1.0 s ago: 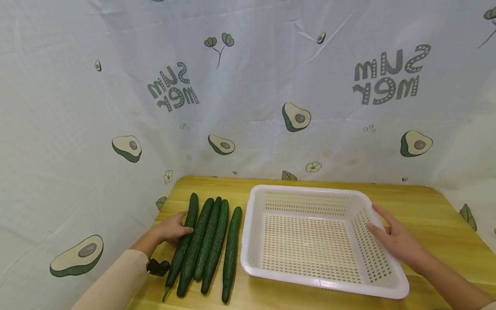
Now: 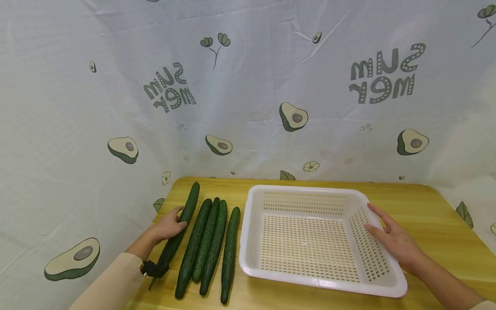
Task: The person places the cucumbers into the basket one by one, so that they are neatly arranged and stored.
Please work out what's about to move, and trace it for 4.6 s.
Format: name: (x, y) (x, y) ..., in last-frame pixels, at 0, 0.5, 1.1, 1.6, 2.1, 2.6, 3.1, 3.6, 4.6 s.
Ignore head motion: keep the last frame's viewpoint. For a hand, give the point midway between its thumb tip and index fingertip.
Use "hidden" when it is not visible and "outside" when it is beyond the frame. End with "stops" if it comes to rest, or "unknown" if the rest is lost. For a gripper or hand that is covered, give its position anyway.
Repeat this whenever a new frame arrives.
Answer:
long cucumber with stem: (180, 231) (185, 217) (204, 208) (224, 201) (255, 203) (287, 203) (299, 209) stops
left hand: (193, 216) (200, 209) (221, 201) (244, 198) (271, 206) (300, 208) (312, 215) (311, 215) (314, 211)

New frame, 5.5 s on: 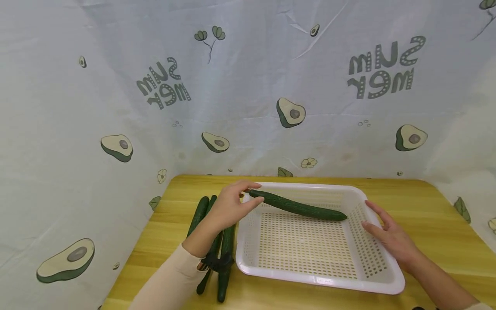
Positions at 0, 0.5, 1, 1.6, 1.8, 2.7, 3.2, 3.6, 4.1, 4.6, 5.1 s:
thick dark green cucumber: (197, 220) (197, 220) (189, 250) (182, 240) (181, 237) (184, 231) (186, 226) (193, 221) (212, 216) (243, 211) (270, 211)
left hand: (272, 195) (221, 206) (207, 219) (199, 225) (196, 228) (195, 226) (202, 218) (211, 213) (233, 214) (258, 213) (280, 214)

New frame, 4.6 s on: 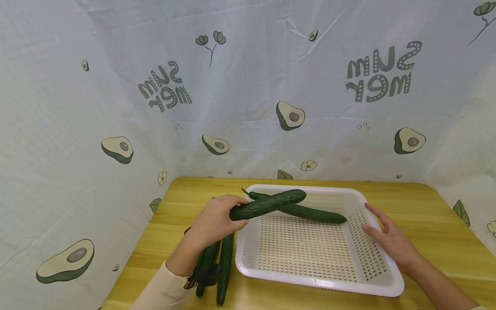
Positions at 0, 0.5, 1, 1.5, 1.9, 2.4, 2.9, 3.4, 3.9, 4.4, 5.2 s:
thick dark green cucumber: (243, 212) (270, 212) (291, 214) (299, 218) stops
left hand: (258, 214) (280, 216) (303, 218) (312, 221) (316, 223) (312, 221) (312, 224) (312, 225) (313, 218) (296, 199) (234, 199)

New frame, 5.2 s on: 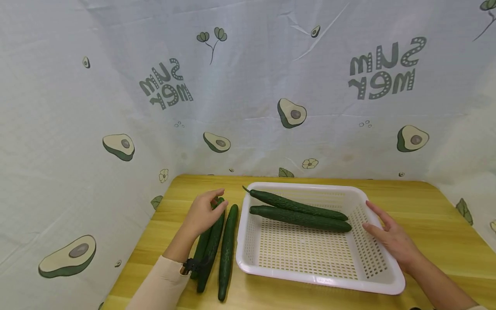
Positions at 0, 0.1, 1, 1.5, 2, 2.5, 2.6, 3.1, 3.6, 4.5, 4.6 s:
slender green cucumber: (202, 242) (202, 242) (204, 237) (195, 228) (192, 227) (188, 222) (189, 220) (198, 211) (211, 207) (253, 207) (256, 208)
left hand: (235, 197) (229, 203) (213, 229) (203, 226) (201, 224) (200, 220) (201, 218) (209, 211) (222, 210) (261, 212) (264, 213)

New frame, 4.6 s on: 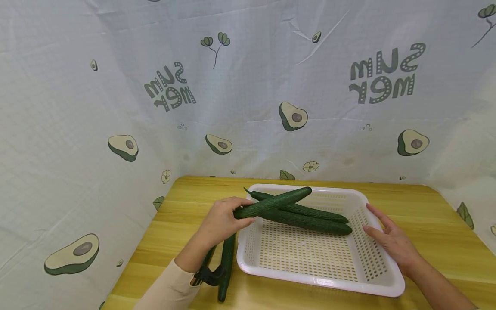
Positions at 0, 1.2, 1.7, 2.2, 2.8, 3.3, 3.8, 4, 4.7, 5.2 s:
slender green cucumber: (257, 208) (303, 214) (312, 221) (311, 224) (305, 230) (306, 230) (307, 243) stops
left hand: (265, 214) (306, 219) (315, 223) (314, 230) (311, 234) (313, 234) (313, 222) (307, 217) (252, 207) (222, 227)

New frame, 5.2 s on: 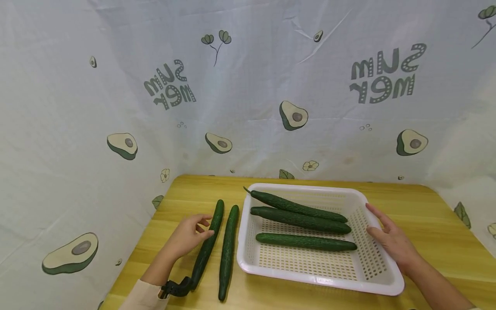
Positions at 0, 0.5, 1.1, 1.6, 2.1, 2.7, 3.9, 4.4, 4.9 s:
slightly curved green cucumber: (208, 245) (210, 244) (210, 243) (205, 237) (203, 231) (208, 226) (223, 221) (251, 243) (293, 246)
left hand: (222, 227) (221, 239) (221, 237) (215, 230) (216, 229) (221, 225) (235, 222) (256, 244) (293, 249)

